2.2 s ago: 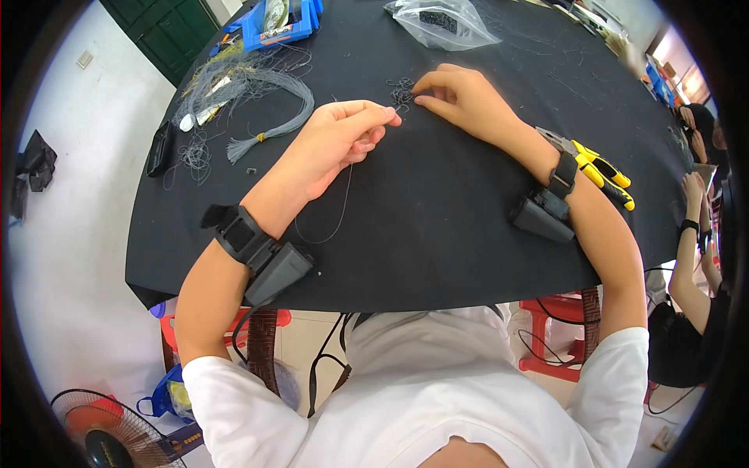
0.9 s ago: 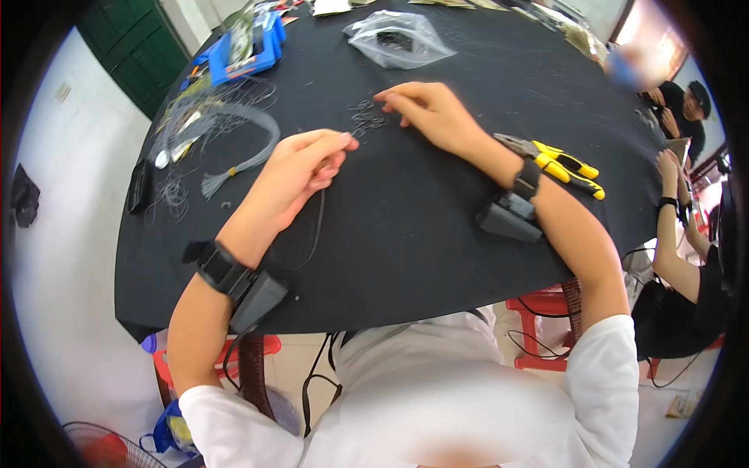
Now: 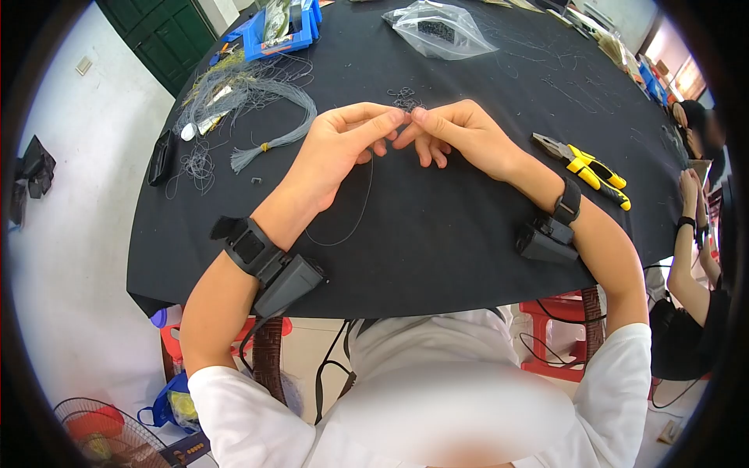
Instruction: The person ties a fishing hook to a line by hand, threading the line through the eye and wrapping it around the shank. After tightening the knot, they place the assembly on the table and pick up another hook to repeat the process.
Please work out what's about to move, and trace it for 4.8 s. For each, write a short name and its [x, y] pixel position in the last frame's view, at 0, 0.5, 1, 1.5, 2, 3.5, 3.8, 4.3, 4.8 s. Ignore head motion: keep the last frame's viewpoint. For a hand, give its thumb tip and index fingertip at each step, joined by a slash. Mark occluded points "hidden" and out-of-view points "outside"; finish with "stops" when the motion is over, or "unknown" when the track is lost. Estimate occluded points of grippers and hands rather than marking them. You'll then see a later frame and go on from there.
small dark fishing hook: [408, 115] [411, 118] [410, 126] [403, 137] [416, 142] [409, 126] [412, 128] [413, 121] [412, 120]
left hand: [395, 114]/[404, 122] [396, 115]/[401, 122] [397, 117]/[404, 128] [402, 122]/[406, 132] [411, 133]/[416, 139] [407, 134]/[406, 116] [408, 136]/[406, 119] [406, 126]/[407, 123] [401, 121]/[406, 118]
right hand: [418, 112]/[401, 148] [418, 114]/[414, 132] [423, 132]/[427, 125] [421, 142]/[414, 134] [425, 127]/[419, 122] [421, 128]/[418, 124] [421, 133]/[424, 132] [423, 124]/[420, 122] [425, 123]/[419, 118]

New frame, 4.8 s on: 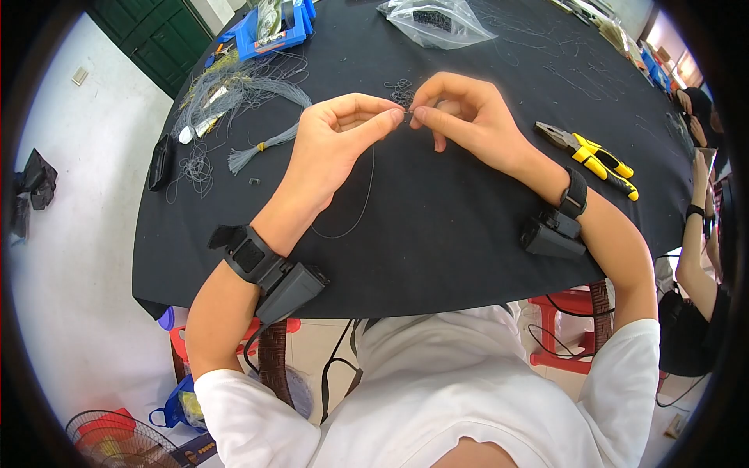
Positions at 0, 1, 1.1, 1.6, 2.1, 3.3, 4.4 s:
thin gray fishing line: [367, 201] [364, 210] [365, 205] [458, 91] [502, 147] [457, 174] [449, 171]
small dark fishing hook: [407, 112] [428, 120] [414, 102] [431, 150] [436, 154] [421, 128] [420, 115]
left hand: [396, 114]/[401, 110] [406, 112]/[412, 109] [395, 101]/[406, 99] [419, 146]/[425, 147] [426, 151]/[428, 151] [413, 129]/[416, 122] [405, 118]/[409, 104]
right hand: [421, 115]/[415, 110] [378, 180]/[369, 183] [387, 173]/[380, 180] [494, 37]/[483, 34] [500, 54]/[491, 45] [435, 135]/[431, 126] [439, 118]/[435, 111]

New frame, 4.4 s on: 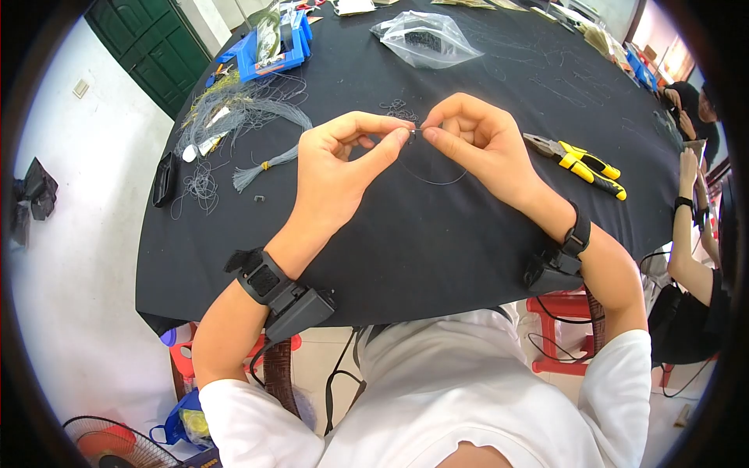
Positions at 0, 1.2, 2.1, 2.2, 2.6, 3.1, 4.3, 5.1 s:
thin gray fishing line: [442, 184] [420, 161] [442, 200] [417, 197] [423, 191] [441, 176] [443, 190] [456, 165]
small dark fishing hook: [414, 133] [406, 132] [421, 145] [419, 149] [412, 130] [427, 141] [426, 149] [440, 156]
left hand: [401, 137]/[404, 124] [399, 132]/[399, 125] [409, 146]/[413, 132] [410, 144]/[413, 131] [399, 135]/[404, 123] [416, 148]/[419, 135] [408, 145]/[413, 130] [419, 163]/[427, 148]
right hand: [432, 136]/[428, 130] [431, 156]/[432, 143] [429, 142]/[421, 145] [426, 154]/[418, 162] [420, 172]/[413, 178] [444, 140]/[437, 132] [422, 162]/[421, 162] [442, 127]/[446, 116]

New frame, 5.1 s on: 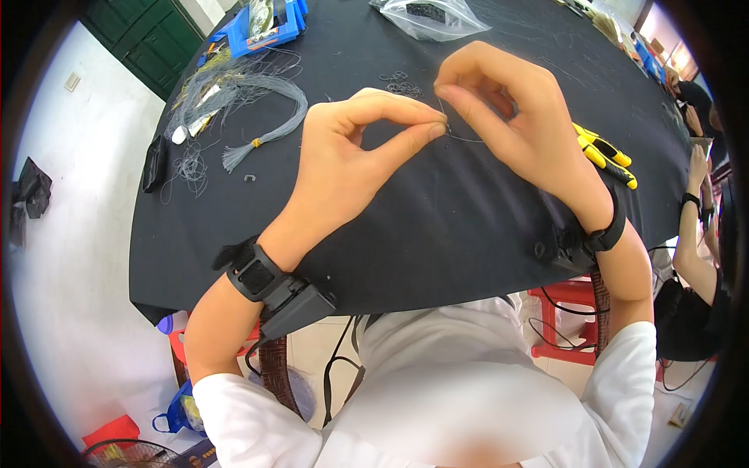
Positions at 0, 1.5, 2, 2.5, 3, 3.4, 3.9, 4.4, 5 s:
thin gray fishing line: [467, 139] [444, 170] [444, 172] [411, 136] [462, 146] [458, 129] [410, 134] [465, 147] [456, 135]
small dark fishing hook: [448, 129] [450, 139] [452, 141] [422, 100] [444, 131] [439, 124] [426, 112] [451, 138] [445, 134]
left hand: [425, 136]/[434, 120] [419, 133]/[428, 118] [424, 135]/[429, 121] [400, 108]/[404, 90] [423, 136]/[430, 118] [415, 127]/[421, 110] [402, 113]/[409, 97] [425, 143]/[435, 124] [419, 134]/[427, 119]
right hand: [452, 96]/[456, 84] [431, 140]/[445, 144] [427, 142]/[438, 146] [427, 156]/[442, 154] [460, 94]/[452, 81] [451, 97]/[454, 88] [422, 147]/[431, 152] [464, 104]/[455, 95] [450, 113]/[454, 103]

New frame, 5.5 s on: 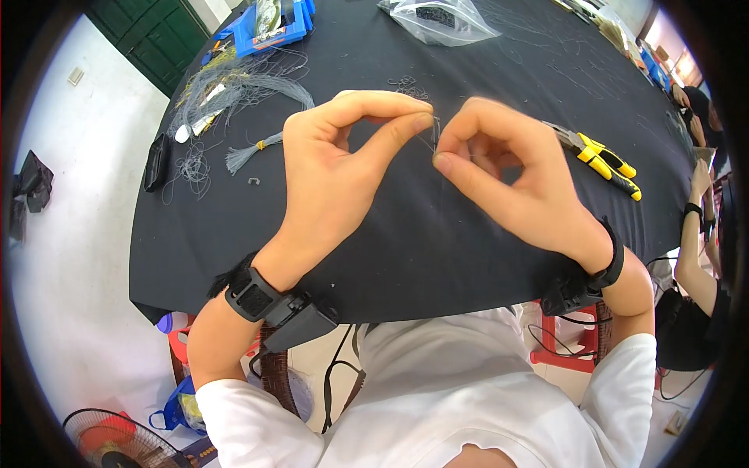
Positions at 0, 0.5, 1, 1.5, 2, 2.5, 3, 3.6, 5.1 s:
thin gray fishing line: [426, 145] [482, 154] [466, 184] [451, 148] [467, 158] [459, 178] [462, 185] [462, 174] [402, 146]
small dark fishing hook: [438, 125] [463, 150] [438, 134] [439, 131] [453, 143] [442, 142] [452, 146] [450, 143] [415, 108]
left hand: [415, 124]/[422, 108] [435, 152]/[445, 137] [421, 130]/[425, 115] [426, 130]/[430, 122] [432, 145]/[440, 129] [427, 136]/[436, 125] [433, 136]/[440, 122] [427, 135]/[437, 122] [398, 96]/[402, 85]
right hand: [450, 168]/[455, 158] [486, 105]/[481, 97] [433, 150]/[434, 154] [464, 129]/[459, 121] [456, 129]/[459, 117] [437, 146]/[435, 149] [440, 143]/[430, 143] [451, 129]/[444, 130] [434, 167]/[419, 165]

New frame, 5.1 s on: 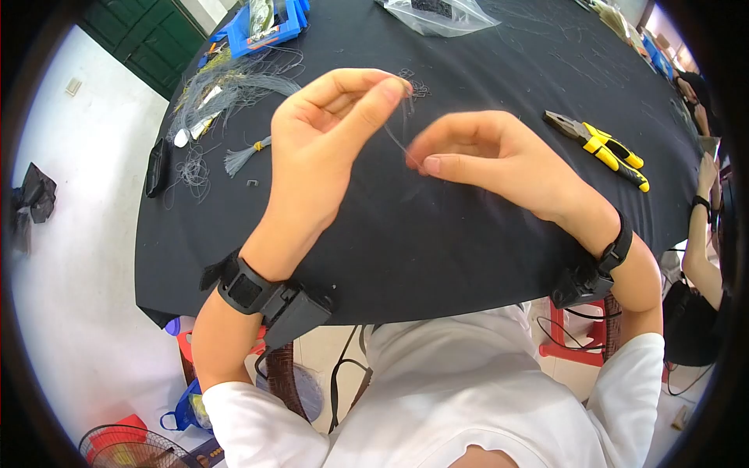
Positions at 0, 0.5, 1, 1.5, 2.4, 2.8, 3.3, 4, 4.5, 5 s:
thin gray fishing line: [398, 143] [421, 130] [379, 177] [378, 191] [449, 107] [474, 120] [443, 110] [378, 145] [400, 163] [419, 157]
small dark fishing hook: [410, 102] [426, 110] [424, 111] [423, 112] [577, 192] [618, 235] [524, 150] [432, 163] [439, 160] [433, 165]
left hand: [390, 90]/[395, 79] [416, 111]/[416, 96] [405, 108]/[404, 96] [411, 113]/[411, 96] [308, 58]/[313, 52] [298, 60]/[306, 56] [348, 58]/[348, 46] [390, 89]/[394, 65] [430, 119]/[428, 88] [421, 128]/[428, 108]
right hand: [432, 163]/[418, 161] [436, 132]/[426, 127] [449, 120]/[449, 114] [440, 127]/[442, 117] [590, 209]/[600, 197] [629, 248]/[638, 238] [538, 156]/[553, 152] [449, 117]/[447, 111] [460, 119]/[453, 105] [463, 123]/[454, 111]

